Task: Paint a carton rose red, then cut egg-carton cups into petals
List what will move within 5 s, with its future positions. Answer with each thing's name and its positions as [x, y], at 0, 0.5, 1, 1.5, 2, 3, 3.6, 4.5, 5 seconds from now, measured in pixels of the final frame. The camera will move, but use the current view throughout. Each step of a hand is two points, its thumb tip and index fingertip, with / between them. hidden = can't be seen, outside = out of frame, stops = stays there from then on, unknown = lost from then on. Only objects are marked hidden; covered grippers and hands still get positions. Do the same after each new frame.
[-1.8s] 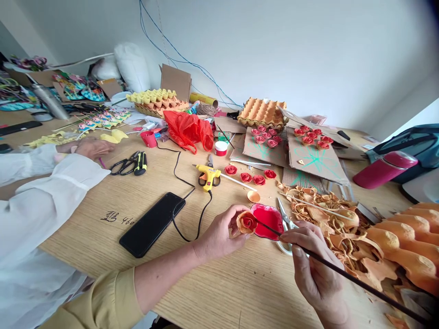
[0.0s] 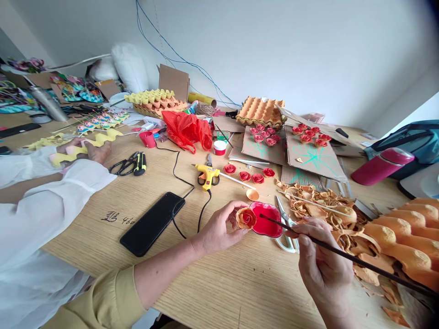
egg-carton rose: [246, 218] [239, 208] [240, 208] [235, 201] [257, 205] [263, 200] [256, 198] [256, 202] [256, 203]
long dark paintbrush: [344, 254] [338, 246] [336, 247] [333, 247] [327, 238] [296, 220] [303, 216] [307, 221] [297, 219]
left hand: [249, 232]/[250, 210] [242, 219]/[241, 200] [240, 218]/[241, 201] [234, 209]/[241, 194] [257, 216]/[266, 197] [263, 209]/[271, 193] [258, 209]/[262, 189] [259, 213]/[263, 193] [258, 215]/[261, 194]
right hand: [298, 236]/[293, 230] [298, 232]/[289, 225] [293, 229]/[288, 227] [292, 229]/[287, 226] [297, 225]/[292, 224] [285, 222]/[280, 228] [287, 216]/[280, 223] [287, 218]/[279, 219] [285, 219]/[276, 221]

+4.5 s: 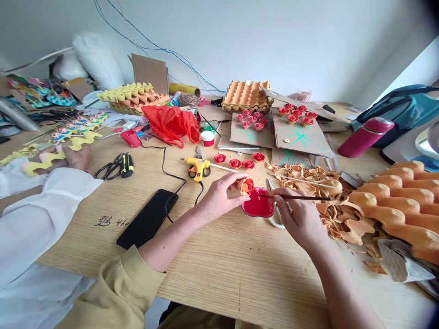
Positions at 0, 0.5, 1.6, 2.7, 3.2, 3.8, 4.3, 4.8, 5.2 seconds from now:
egg-carton rose: [246, 187] [245, 188] [242, 188] [244, 192] [241, 195] [234, 191] [231, 190] [229, 187] [234, 192]
long dark paintbrush: [294, 197] [285, 198] [286, 197] [287, 199] [286, 199] [319, 211] [313, 219] [304, 214] [336, 228]
left hand: [249, 197]/[251, 178] [248, 199]/[250, 179] [246, 199]/[247, 180] [247, 206]/[247, 181] [245, 208]/[246, 185] [243, 203]/[240, 184] [241, 203]/[235, 185] [239, 197]/[235, 181] [244, 204]/[239, 185]
right hand: [276, 198]/[268, 200] [274, 199]/[266, 202] [274, 201]/[268, 208] [273, 203]/[269, 209] [273, 202]/[267, 207] [288, 206]/[279, 206] [294, 215]/[285, 215] [297, 217]/[287, 218] [306, 219]/[295, 216]

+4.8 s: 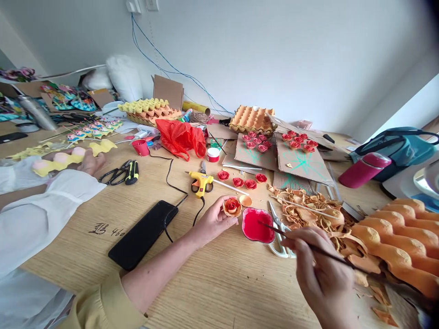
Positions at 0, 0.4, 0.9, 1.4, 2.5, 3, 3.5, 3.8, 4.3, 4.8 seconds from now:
egg-carton rose: [232, 207] [236, 212] [241, 222] [241, 222] [240, 222] [239, 222] [242, 223] stops
long dark paintbrush: [307, 245] [340, 265] [326, 272] [319, 277] [312, 281] [310, 280] [334, 273] [333, 273] [330, 276] [322, 275]
left hand: [241, 219]/[237, 201] [246, 226]/[242, 205] [248, 235]/[246, 212] [249, 237]/[247, 212] [248, 238]/[244, 213] [249, 238]/[243, 213] [252, 240]/[244, 215] [252, 241]/[244, 217] [251, 239]/[243, 216] [248, 239]/[244, 216]
right hand: [300, 248]/[290, 247] [309, 251]/[298, 247] [286, 250]/[276, 246] [284, 253]/[275, 250] [277, 256]/[271, 255] [279, 255]/[272, 255] [296, 250]/[287, 247] [295, 250]/[284, 248] [297, 254]/[286, 251] [293, 255]/[282, 250]

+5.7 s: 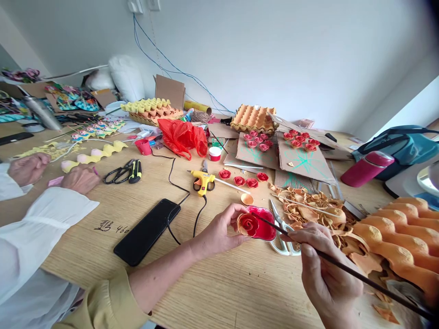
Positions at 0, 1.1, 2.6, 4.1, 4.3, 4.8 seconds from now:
egg-carton rose: [248, 224] [241, 214] [236, 210] [235, 212] [237, 215] [235, 212]
long dark paintbrush: [338, 264] [321, 265] [330, 259] [312, 266] [308, 262] [302, 262]
left hand: [253, 240]/[248, 216] [250, 229]/[243, 206] [249, 223]/[239, 203] [250, 226]/[242, 205] [250, 228]/[244, 206] [249, 225]/[240, 205]
right hand: [302, 245]/[290, 242] [296, 250]/[286, 244] [292, 242]/[284, 233] [281, 248]/[270, 239] [282, 247]/[271, 236] [279, 247]/[267, 238]

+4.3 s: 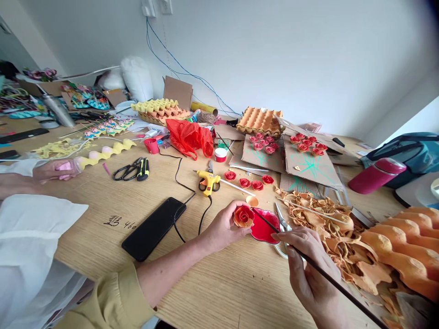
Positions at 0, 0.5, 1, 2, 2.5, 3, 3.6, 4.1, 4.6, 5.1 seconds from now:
long dark paintbrush: [316, 267] [310, 267] [323, 271] [310, 274] [316, 276] [316, 253] [337, 277] [311, 280] [308, 284] [319, 285]
left hand: [256, 230]/[250, 208] [254, 227]/[246, 206] [254, 230]/[247, 208] [254, 231]/[249, 212] [252, 230]/[248, 214] [252, 228]/[248, 212] [255, 232]/[249, 215] [254, 234]/[250, 215] stops
right hand: [288, 251]/[278, 239] [286, 251]/[275, 241] [288, 253]/[280, 242] [283, 255]/[273, 247] [285, 253]/[274, 246] [280, 243]/[275, 245] [295, 253]/[286, 247] [284, 257]/[271, 251] stops

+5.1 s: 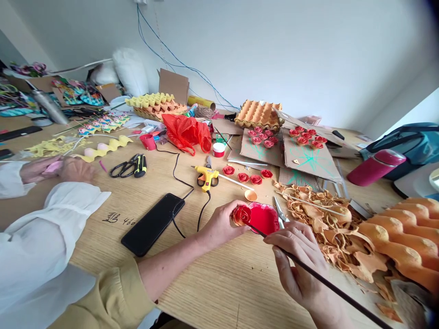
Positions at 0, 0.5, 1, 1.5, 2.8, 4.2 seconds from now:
long dark paintbrush: [316, 275] [314, 269] [318, 267] [323, 266] [302, 274] [293, 271]
right hand: [279, 249]/[267, 245] [285, 249]/[275, 242] [287, 247]/[277, 239] [291, 246]/[282, 241] [285, 262]/[275, 253] [276, 258]/[271, 248]

